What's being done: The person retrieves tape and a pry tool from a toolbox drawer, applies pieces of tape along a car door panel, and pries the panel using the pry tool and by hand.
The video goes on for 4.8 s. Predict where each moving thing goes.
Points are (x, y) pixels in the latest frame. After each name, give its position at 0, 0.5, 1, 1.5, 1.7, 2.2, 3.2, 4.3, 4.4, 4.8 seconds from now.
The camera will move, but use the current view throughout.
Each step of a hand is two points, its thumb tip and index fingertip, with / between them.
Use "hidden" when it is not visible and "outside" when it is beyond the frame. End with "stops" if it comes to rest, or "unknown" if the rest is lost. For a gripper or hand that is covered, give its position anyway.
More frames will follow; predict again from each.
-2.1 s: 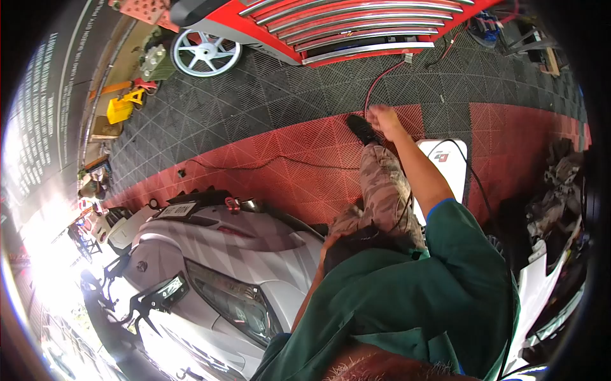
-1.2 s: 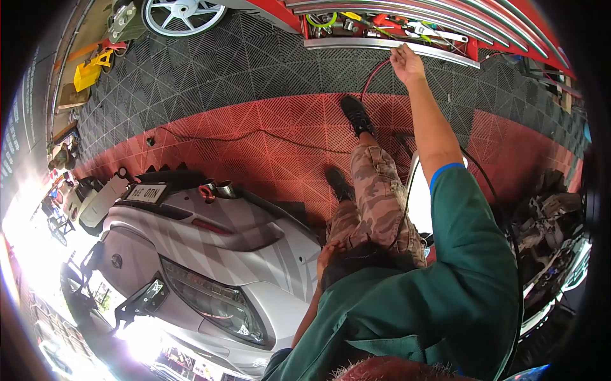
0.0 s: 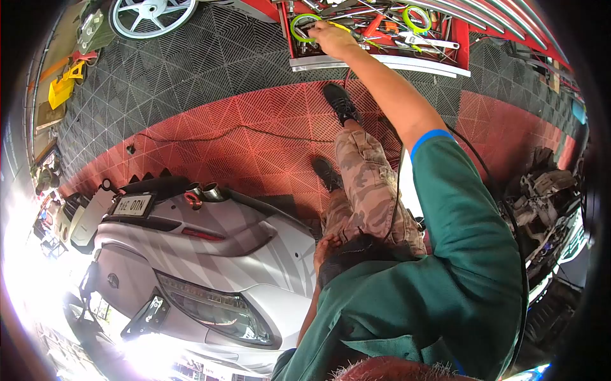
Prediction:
neon green tape roll: (416, 19) (417, 18) (421, 41) (342, 134) (341, 140) (331, 159) (323, 193) (258, 372) (258, 379) outside
red-handled pry tool: hidden hidden hidden hidden hidden hidden (432, 64) (277, 317) (272, 327) (277, 351)
left hand: (322, 242)/(331, 236) (318, 239)/(327, 234) (312, 207)/(311, 201) (327, 137)/(323, 128) (317, 138)/(315, 131) (315, 161)/(309, 151) (316, 193)/(310, 183) (239, 334)/(228, 331) (241, 341)/(230, 340) (269, 361)/(258, 364)
right hand: (318, 39)/(312, 36) (429, 36)/(423, 22) (419, 52)/(421, 45) (338, 143)/(334, 132) (336, 148)/(332, 141) (401, 44)/(401, 38) (407, 60)/(402, 58) (277, 326)/(271, 314) (274, 332)/(269, 322) (281, 350)/(273, 349)

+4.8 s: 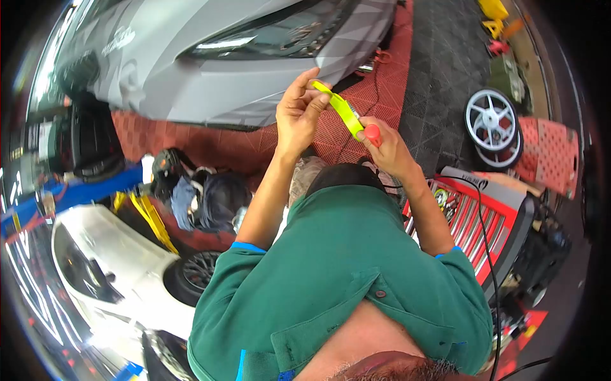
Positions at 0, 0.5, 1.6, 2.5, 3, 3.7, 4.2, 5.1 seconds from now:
neon green tape roll: (348, 117) (217, 157) (166, 142) (131, 140) (125, 134) (117, 134) (115, 138) (98, 131)
red-handled pry tool: (373, 137) (239, 110) (166, 118) (135, 116) (126, 122) (116, 123) (111, 134) (97, 116)
left hand: (327, 98)/(317, 71) (210, 141)/(187, 114) (158, 137)/(137, 127) (122, 137)/(113, 128) (118, 135)/(107, 125) (110, 134)/(109, 127) (112, 138)/(112, 134) (95, 133)/(94, 130)
right hand: (361, 136)/(361, 124) (216, 132)/(220, 129) (164, 131)/(163, 127) (134, 134)/(138, 133) (127, 130)/(132, 125) (117, 131)/(122, 129) (114, 135)/(115, 132) (97, 127)/(98, 124)

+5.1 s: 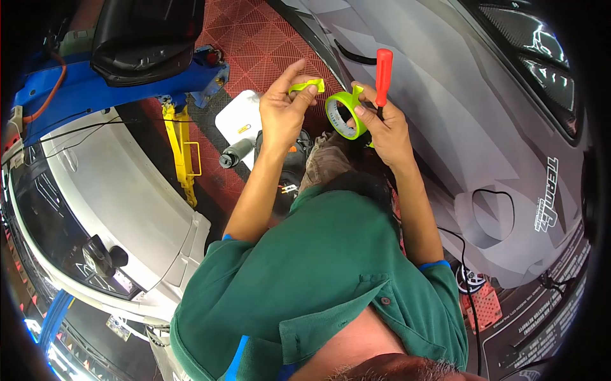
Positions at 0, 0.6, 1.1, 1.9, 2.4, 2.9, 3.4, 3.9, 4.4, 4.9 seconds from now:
neon green tape roll: (345, 115) (384, 122) (381, 113) outside outside outside outside outside outside outside
red-handled pry tool: (383, 84) (427, 103) (428, 86) outside outside outside outside outside outside outside
strip of neon green tape: (307, 87) (353, 125) (353, 110) outside (155, 20) hidden hidden hidden hidden hidden
left hand: (315, 89)/(303, 61) (362, 127)/(345, 81) (358, 113)/(350, 67) outside (158, 20)/(147, 20) (198, 31)/(195, 24) (196, 34)/(192, 30) (206, 32)/(201, 32) (207, 26)/(204, 27) (210, 25)/(208, 28)
right hand: (357, 108)/(353, 90) (394, 130)/(398, 90) (395, 121)/(401, 77) outside outside outside outside outside outside outside

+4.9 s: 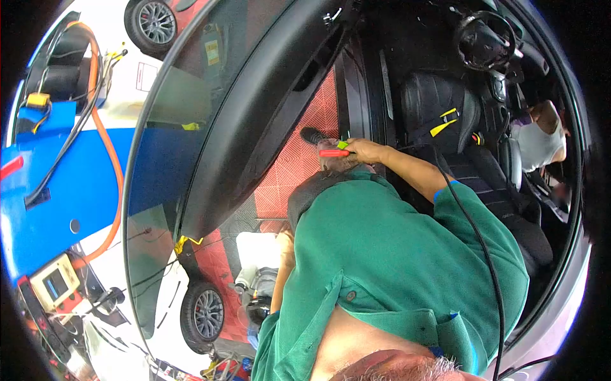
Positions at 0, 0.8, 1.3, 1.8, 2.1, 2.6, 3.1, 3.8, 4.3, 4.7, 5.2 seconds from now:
neon green tape roll: (343, 146) (323, 165) (315, 151) (309, 140) (301, 167) (326, 138) (335, 113) (342, 88) (345, 91) (338, 91) (317, 110)
red-handled pry tool: (336, 153) (326, 174) (310, 147) (303, 137) (291, 161) (328, 127) (337, 108) (336, 86) (335, 86) (335, 77) (301, 95)
strip of neon green tape: hidden hidden (342, 237) (346, 246) (347, 251) (339, 252) (317, 144) (293, 110) (293, 109) (297, 109) (300, 110)
left hand: (293, 229)/(290, 227) (312, 254)/(308, 259) (342, 229)/(336, 230) (347, 241)/(341, 250) (340, 246)/(334, 256) (333, 245)/(324, 254) (317, 144)/(300, 146) (293, 110)/(283, 116) (294, 109)/(286, 115) (297, 109)/(285, 118) (301, 112)/(286, 118)
right hand: (347, 160)/(342, 157) (332, 179)/(335, 173) (320, 148)/(320, 148) (316, 139)/(318, 138) (308, 162)/(309, 163) (337, 137)/(334, 141) (343, 116)/(338, 118) (344, 88)/(336, 85) (344, 91)/(334, 85) (334, 87)/(335, 86) (305, 104)/(299, 103)

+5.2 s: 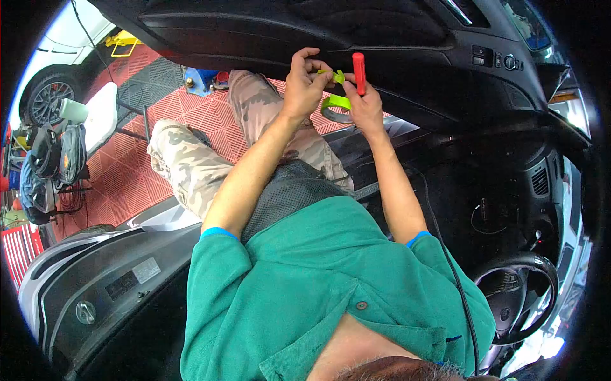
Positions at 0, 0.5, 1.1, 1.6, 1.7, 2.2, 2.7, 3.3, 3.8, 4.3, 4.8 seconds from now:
neon green tape roll: (336, 109) (336, 91) (334, 81) (332, 79) (332, 79) (332, 78) (331, 78) (335, 96) (333, 83) (333, 79) (328, 80)
red-handled pry tool: (360, 76) (359, 70) (359, 63) (359, 63) (360, 63) (361, 61) (359, 60) (360, 76) (360, 66) (361, 62) (352, 62)
strip of neon green tape: (332, 75) (336, 71) (337, 62) (335, 62) (335, 62) (334, 61) (334, 59) (326, 62) (335, 62) (331, 60) (329, 60)
left hand: (330, 74)/(315, 51) (329, 72)/(315, 51) (325, 59)/(321, 57) (326, 57)/(320, 55) (326, 58)/(321, 55) (326, 57)/(319, 55) (322, 57)/(313, 53) (319, 58)/(311, 49) (322, 59)/(317, 54) (320, 59)/(316, 54) (314, 57)/(306, 51)
right hand: (345, 82)/(344, 77) (347, 76)/(350, 76) (344, 66)/(348, 68) (342, 65)/(347, 69) (341, 64)/(346, 69) (342, 63)/(346, 68) (342, 62)/(347, 68) (343, 78)/(348, 80) (338, 68)/(344, 70) (340, 62)/(347, 69) (338, 62)/(342, 72)

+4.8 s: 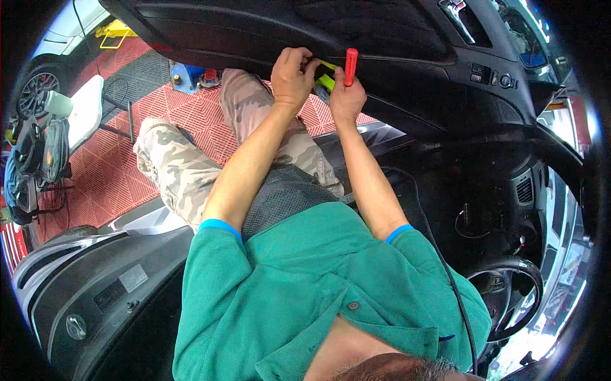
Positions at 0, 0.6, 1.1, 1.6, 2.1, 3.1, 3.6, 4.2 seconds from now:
neon green tape roll: (326, 86) (327, 87) (329, 87) (329, 100) (334, 105) (311, 119) (300, 117) (299, 117)
red-handled pry tool: (350, 69) (351, 69) (351, 70) (358, 83) (376, 90) (347, 153) (382, 212) (394, 208)
left hand: (314, 61)/(307, 55) (328, 64)/(310, 47) (328, 69)/(311, 47) (333, 67)/(310, 47) (328, 60)/(312, 49) (312, 117)/(311, 99) (287, 98)/(288, 97) (299, 91)/(300, 92)
right hand: (337, 68)/(339, 78) (338, 68)/(340, 77) (337, 70)/(342, 79) (342, 83)/(343, 93) (354, 88)/(343, 91) (351, 176)/(351, 166) (384, 218)/(386, 217) (398, 141)/(397, 128)

